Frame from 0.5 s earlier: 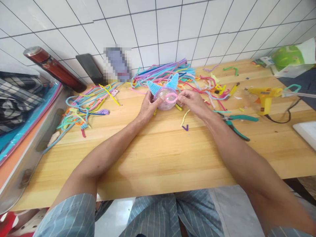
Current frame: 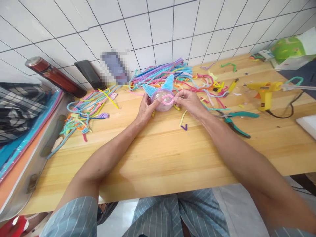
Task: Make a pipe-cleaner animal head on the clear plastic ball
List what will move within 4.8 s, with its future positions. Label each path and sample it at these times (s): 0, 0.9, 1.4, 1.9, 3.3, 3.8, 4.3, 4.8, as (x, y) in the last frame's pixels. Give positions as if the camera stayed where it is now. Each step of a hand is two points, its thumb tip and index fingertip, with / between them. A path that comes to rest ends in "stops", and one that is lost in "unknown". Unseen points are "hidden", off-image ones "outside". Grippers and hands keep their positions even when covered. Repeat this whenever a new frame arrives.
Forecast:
left hand: (162, 98)/(158, 92) (156, 96)/(154, 91) (155, 95)/(156, 92) (157, 94)/(159, 93) (159, 96)/(161, 91) (160, 99)/(159, 94) (163, 103)/(158, 94) (163, 103)/(156, 96)
right hand: (170, 99)/(175, 99) (171, 95)/(175, 91) (171, 95)/(175, 91) (171, 97)/(175, 91) (172, 99)/(176, 91) (173, 100)/(175, 91) (172, 102)/(174, 94) (171, 103)/(173, 95)

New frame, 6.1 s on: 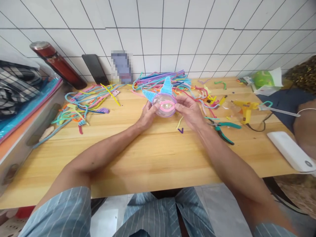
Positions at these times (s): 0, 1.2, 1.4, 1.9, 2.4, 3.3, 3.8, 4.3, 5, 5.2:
small pink pipe-cleaner loop: (167, 106) (169, 104) (168, 104) (168, 105) (168, 104) (172, 106) (180, 102) (180, 102) (177, 106) (176, 107)
right hand: (173, 105)/(176, 99) (174, 103)/(176, 100) (174, 103)/(176, 100) (173, 106)/(176, 102) (174, 105)/(177, 99) (178, 107)/(177, 106) (184, 106)/(185, 107) (182, 106)/(185, 107) (180, 108)/(181, 110) (179, 109)/(180, 111)

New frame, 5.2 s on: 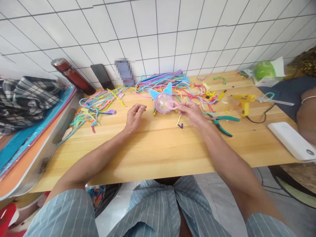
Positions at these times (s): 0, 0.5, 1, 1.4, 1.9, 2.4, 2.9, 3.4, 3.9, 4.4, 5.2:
small pink pipe-cleaner loop: (172, 105) (164, 129) stops
pink pipe cleaner: hidden (144, 97) (144, 97) (144, 97) (144, 97) (144, 97) (144, 97) (144, 97) (143, 93) (163, 117) (169, 124)
left hand: (144, 105)/(144, 108) (135, 111)/(134, 114) (142, 118)/(132, 126) (152, 133)/(142, 138) (156, 135)/(148, 139) (152, 133)/(144, 139) (153, 133)/(144, 139) (142, 104)/(144, 105) (138, 95)/(139, 97) (162, 105)/(160, 110) (170, 129)/(167, 128)
right hand: (176, 107)/(178, 108) (171, 116)/(173, 120) (221, 97)/(219, 97) (233, 83)/(233, 93) (196, 104)/(198, 109) (204, 100)/(204, 103) (198, 104)/(199, 106) (195, 106)/(196, 107) (195, 107)/(195, 108) (173, 120)/(167, 117) (171, 121)/(168, 121)

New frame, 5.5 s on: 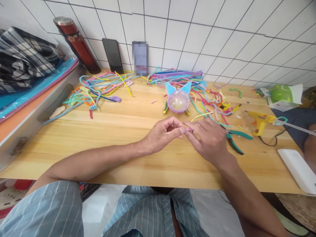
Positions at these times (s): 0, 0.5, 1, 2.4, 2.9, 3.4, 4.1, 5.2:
pink pipe cleaner: (190, 130) (185, 130) (192, 137) (183, 130) (182, 129) (182, 125) (185, 127) (182, 132)
left hand: (190, 130)/(183, 132) (189, 130)/(181, 131) (189, 128)/(180, 130) (180, 115)/(172, 118) (179, 114)/(173, 119) (181, 118)/(175, 127) (180, 121)/(179, 120) (181, 123)/(181, 124)
right hand: (186, 128)/(183, 126) (189, 130)/(188, 137) (186, 130)/(186, 135) (180, 129)/(181, 134) (183, 130)/(180, 129) (189, 128)/(185, 125) (192, 120)/(188, 122) (183, 125)/(184, 124)

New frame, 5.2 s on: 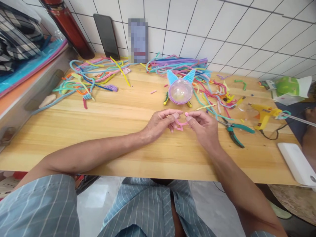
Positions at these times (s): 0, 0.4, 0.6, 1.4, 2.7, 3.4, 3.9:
pink pipe cleaner: (183, 124) (183, 132) (183, 135) (197, 122) (193, 118) stops
left hand: (183, 115)/(182, 116) (184, 120)/(181, 119) (185, 119)/(179, 122) (187, 122)/(179, 127) (187, 121)/(183, 119) (187, 120)/(183, 120) (189, 126)/(186, 124)
right hand: (185, 116)/(185, 116) (179, 120)/(181, 123) (176, 123)/(181, 125) (194, 109)/(193, 109) (194, 109)/(196, 109) (193, 109)/(198, 109) (191, 111)/(195, 110)

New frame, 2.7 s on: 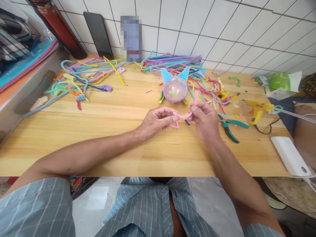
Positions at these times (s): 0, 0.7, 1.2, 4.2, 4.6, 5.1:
pink pipe cleaner: (188, 115) (188, 116) (187, 115) (187, 137) (186, 129) (185, 125)
yellow hot glue gun: (259, 108) (259, 108) (259, 108) (271, 95) (221, 116) (215, 119)
left hand: (181, 118)/(178, 117) (182, 118)/(178, 118) (183, 123)/(181, 122) (193, 126)/(187, 123) (187, 116)/(185, 120) (188, 112)/(184, 116)
right hand: (189, 106)/(191, 107) (188, 106)/(193, 106) (186, 108)/(190, 107) (240, 101)/(242, 97) (210, 121)/(212, 119) (208, 124)/(207, 120)

